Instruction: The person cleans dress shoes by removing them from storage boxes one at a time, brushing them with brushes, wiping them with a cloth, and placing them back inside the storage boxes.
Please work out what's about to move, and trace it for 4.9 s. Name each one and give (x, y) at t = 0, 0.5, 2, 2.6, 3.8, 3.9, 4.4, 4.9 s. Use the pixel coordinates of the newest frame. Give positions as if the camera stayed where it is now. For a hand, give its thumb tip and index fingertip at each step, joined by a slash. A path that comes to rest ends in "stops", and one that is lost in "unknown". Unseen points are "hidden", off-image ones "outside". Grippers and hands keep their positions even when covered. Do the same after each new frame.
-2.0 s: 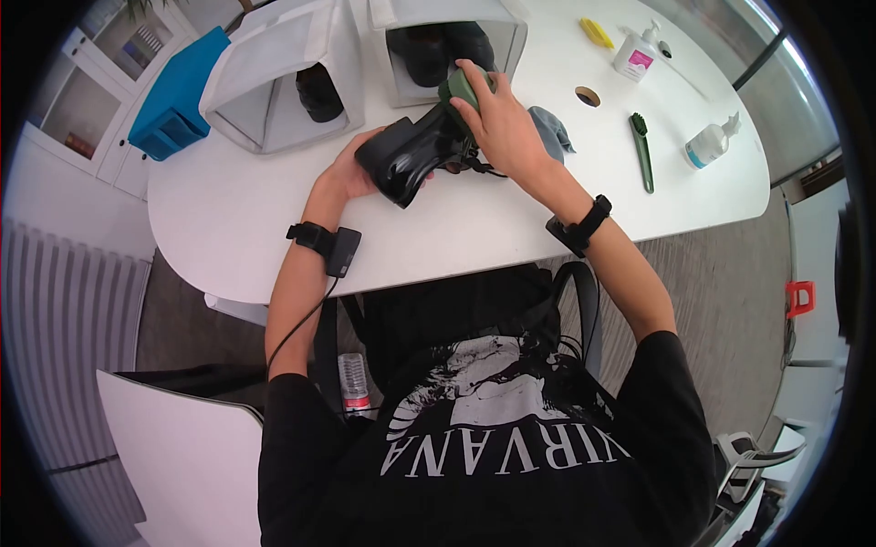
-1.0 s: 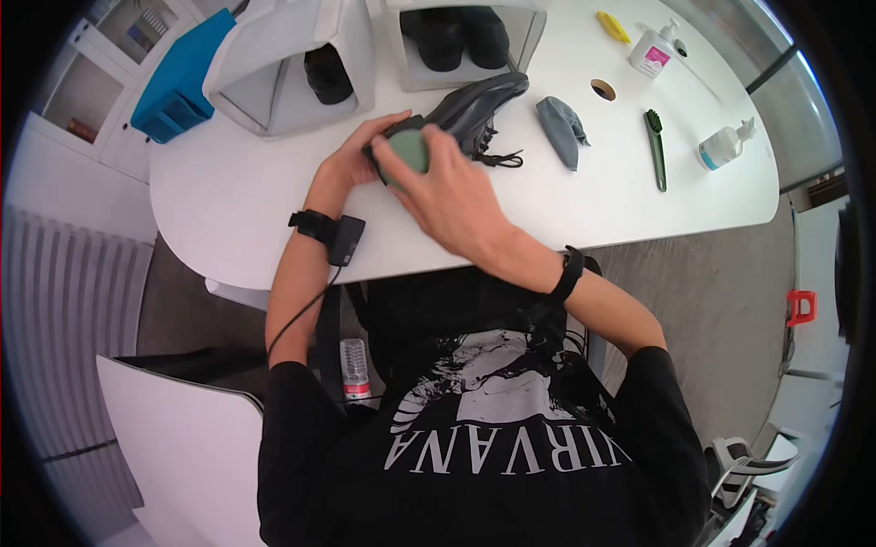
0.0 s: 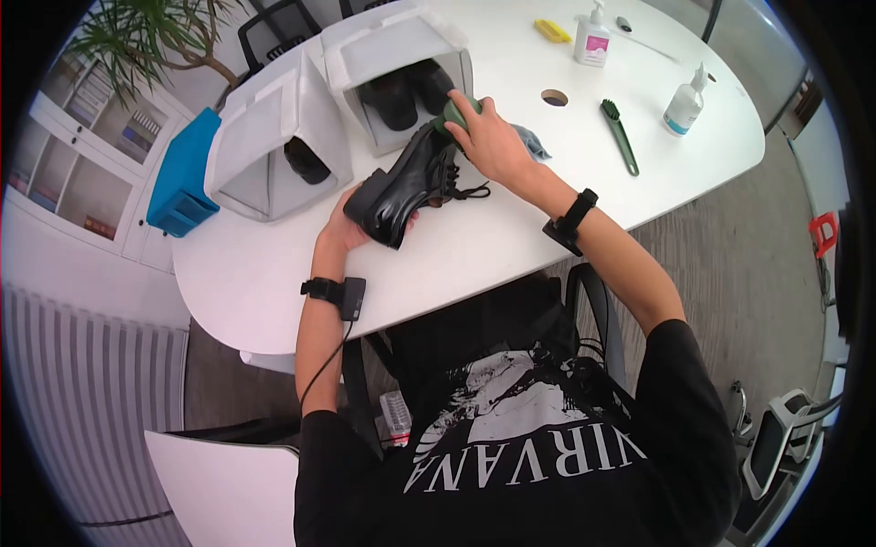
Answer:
green oval scrub brush: (456, 118) (575, 132) (584, 148) stops
gray cloth: (531, 142) (531, 142) (405, 147) (415, 157) (425, 172) (419, 170) (386, 206) (460, 151)
right hand: (451, 124)/(456, 91) (577, 110)/(568, 129) (420, 177)/(410, 164) (431, 167)/(418, 147) (449, 175)/(433, 155) (438, 166)/(424, 146) (414, 218)/(401, 207) (462, 140)/(458, 130)

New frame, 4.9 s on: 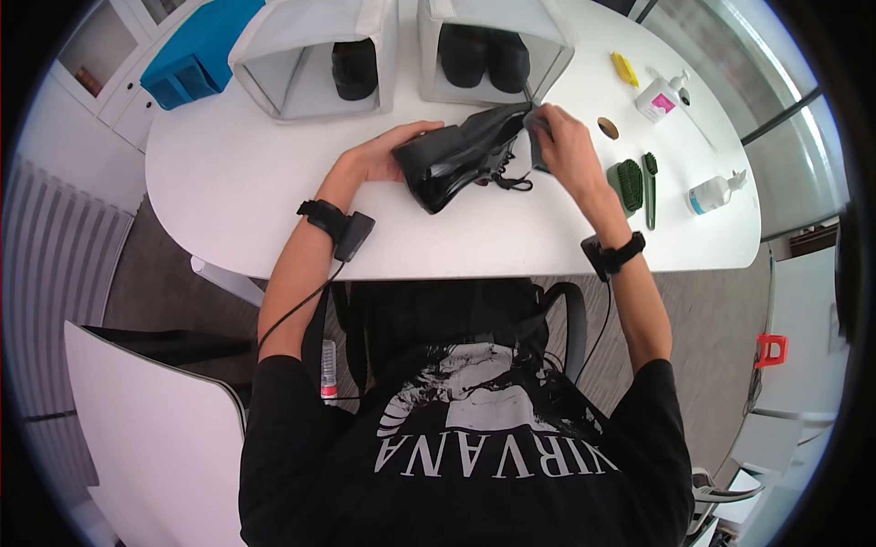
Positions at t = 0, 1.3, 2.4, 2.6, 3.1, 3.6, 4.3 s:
black leather dress shoe: (464, 152) (467, 142) (472, 166) (476, 166) (469, 157) (464, 154) (478, 164)
gray cloth: (538, 138) (540, 129) (507, 192) (536, 219) (498, 186) (487, 165) (520, 177)
left hand: (438, 123)/(445, 147) (437, 124)/(454, 153) (493, 128)/(448, 133) (488, 123)/(459, 128) (481, 119)/(456, 125) (483, 123)/(459, 128) (487, 123)/(465, 126)
right hand: (538, 128)/(538, 117) (543, 110)/(544, 100) (511, 177)/(508, 163) (536, 214)/(532, 200) (500, 226)/(491, 214) (490, 194)/(482, 179) (512, 160)/(509, 150)

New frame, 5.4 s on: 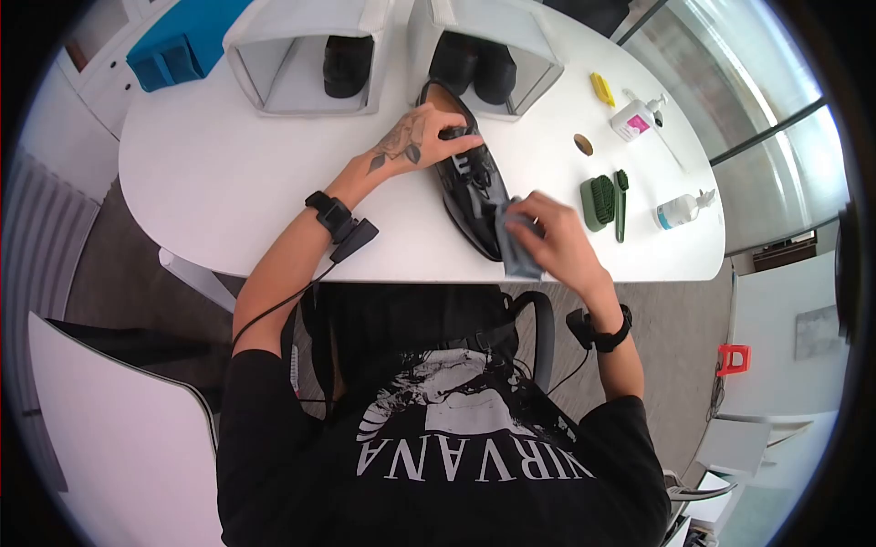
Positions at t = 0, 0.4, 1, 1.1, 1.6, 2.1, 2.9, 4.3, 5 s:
black leather dress shoe: (467, 178) (466, 176) (451, 193) (454, 192) (452, 191) (452, 197) (446, 198) stops
gray cloth: (516, 241) (500, 167) (493, 159) (494, 157) (463, 119) (455, 145) (459, 148) (490, 128) (484, 140)
left hand: (478, 143)/(462, 132) (466, 136)/(449, 135) (432, 144)/(428, 159) (445, 134)/(444, 144) (441, 135)/(445, 132) (442, 128)/(445, 135) (436, 120)/(443, 136) (437, 122)/(441, 127) (448, 131)/(441, 139)
right hand: (515, 226)/(514, 215) (495, 184)/(500, 153) (504, 184)/(496, 151) (507, 178)/(494, 147) (473, 121)/(469, 111) (473, 148)/(458, 138) (474, 146)/(463, 135) (501, 122)/(491, 110) (500, 140)/(489, 127)

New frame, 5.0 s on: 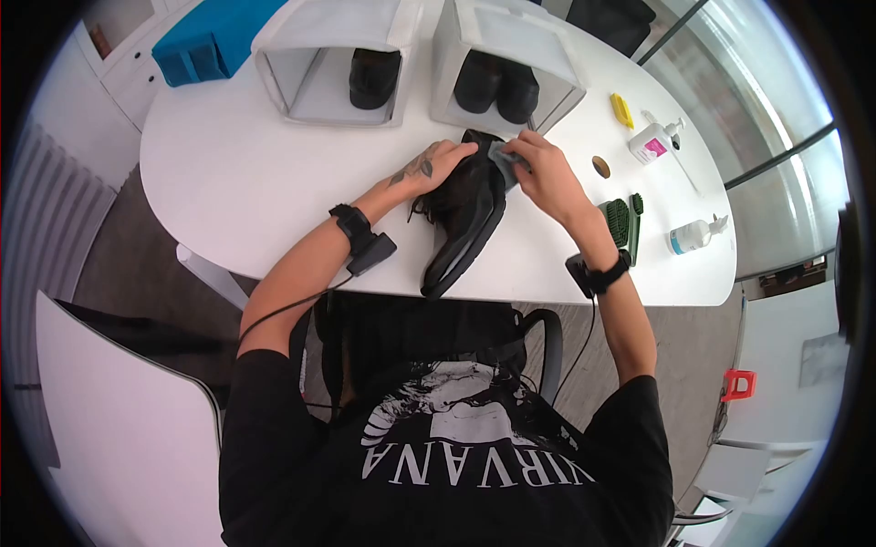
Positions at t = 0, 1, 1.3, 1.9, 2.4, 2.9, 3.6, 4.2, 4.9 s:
gray cloth: (504, 161) (504, 169) (502, 189) (448, 260) (474, 179) (515, 157) (498, 130) (466, 213) (451, 260)
left hand: (469, 149)/(461, 156) (475, 147)/(452, 164) (475, 145)/(456, 162) (474, 148)/(452, 163) (472, 156)/(465, 160) (467, 156)/(471, 151) (459, 155)/(465, 148) (478, 153)/(451, 173) (476, 150)/(454, 163)
right hand: (519, 162)/(509, 149) (520, 171)/(504, 159) (520, 193)/(502, 182) (486, 280)/(456, 264) (482, 178)/(467, 166) (515, 155)/(506, 144) (496, 131)/(493, 122) (471, 213)/(457, 200) (473, 273)/(457, 260)

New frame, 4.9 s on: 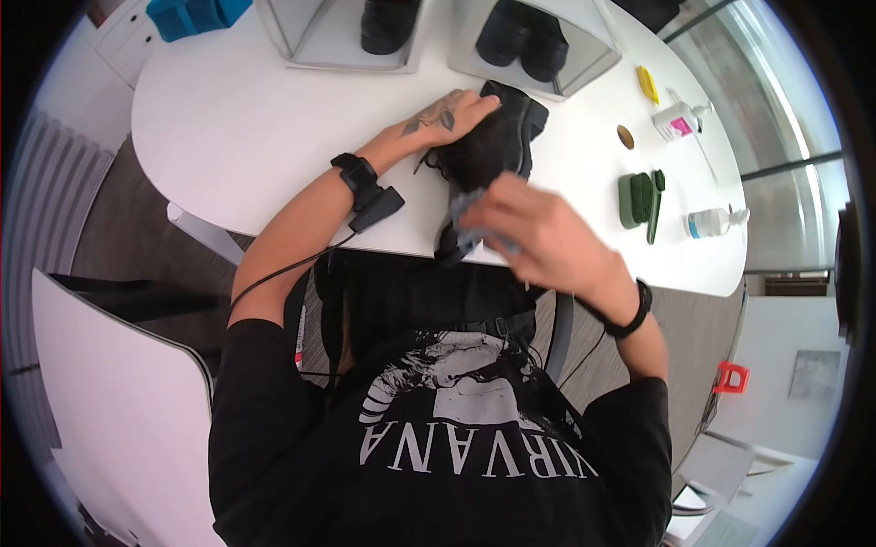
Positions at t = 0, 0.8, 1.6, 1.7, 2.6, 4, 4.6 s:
black leather dress shoe: (486, 161) (489, 168) (526, 174) (525, 174) (523, 166) (517, 134) (535, 136)
gray cloth: (471, 222) (544, 152) (572, 214) (562, 218) (535, 205) (572, 139) (476, 106)
left hand: (499, 103)/(473, 115) (499, 99)/(464, 123) (511, 133)/(511, 125) (502, 136)/(503, 120) (436, 125)/(430, 109) (484, 82)/(460, 104) (472, 101)/(481, 85)
right hand: (494, 239)/(478, 222) (543, 154)/(539, 137) (578, 226)/(573, 204) (565, 232)/(565, 203) (558, 235)/(539, 213) (579, 136)/(570, 120) (474, 159)/(462, 133)

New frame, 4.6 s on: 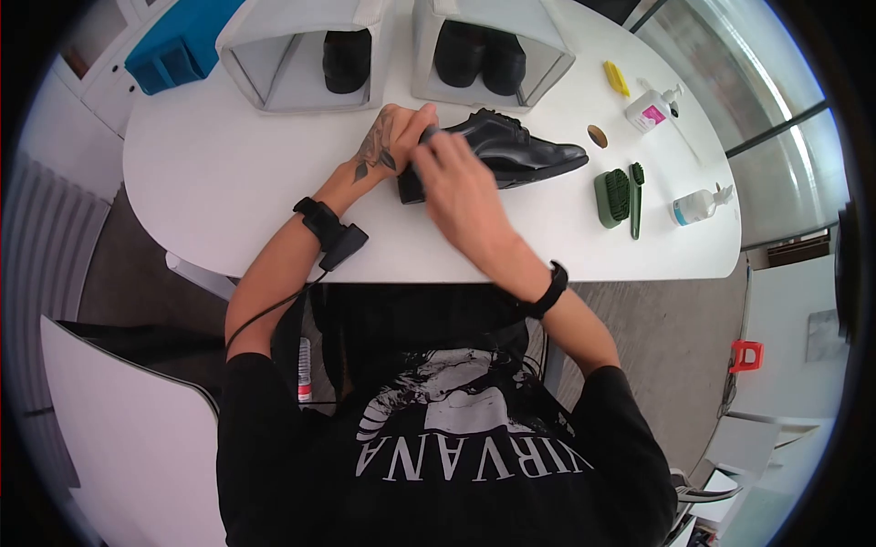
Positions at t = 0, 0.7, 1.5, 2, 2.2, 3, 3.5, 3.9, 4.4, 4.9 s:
black leather dress shoe: (495, 153) (472, 155) (480, 153) (471, 155) (488, 149) (491, 160) stops
gray cloth: (430, 135) (483, 133) (519, 127) (488, 144) (445, 159) (582, 156) (512, 154) (579, 163) (595, 157) (581, 164)
left hand: (431, 129)/(438, 112) (423, 123)/(429, 108) (428, 111)/(425, 130) (426, 98)/(433, 135) (428, 100)/(428, 139) (446, 116)/(436, 141) stops
right hand: (435, 186)/(419, 163) (499, 141)/(487, 120) (522, 145)/(512, 124) (495, 165)/(484, 141) (458, 184)/(439, 161) (584, 149)/(586, 140) (520, 171)/(513, 147) (575, 163)/(575, 149) (594, 154)/(595, 145) (577, 165)/(577, 152)

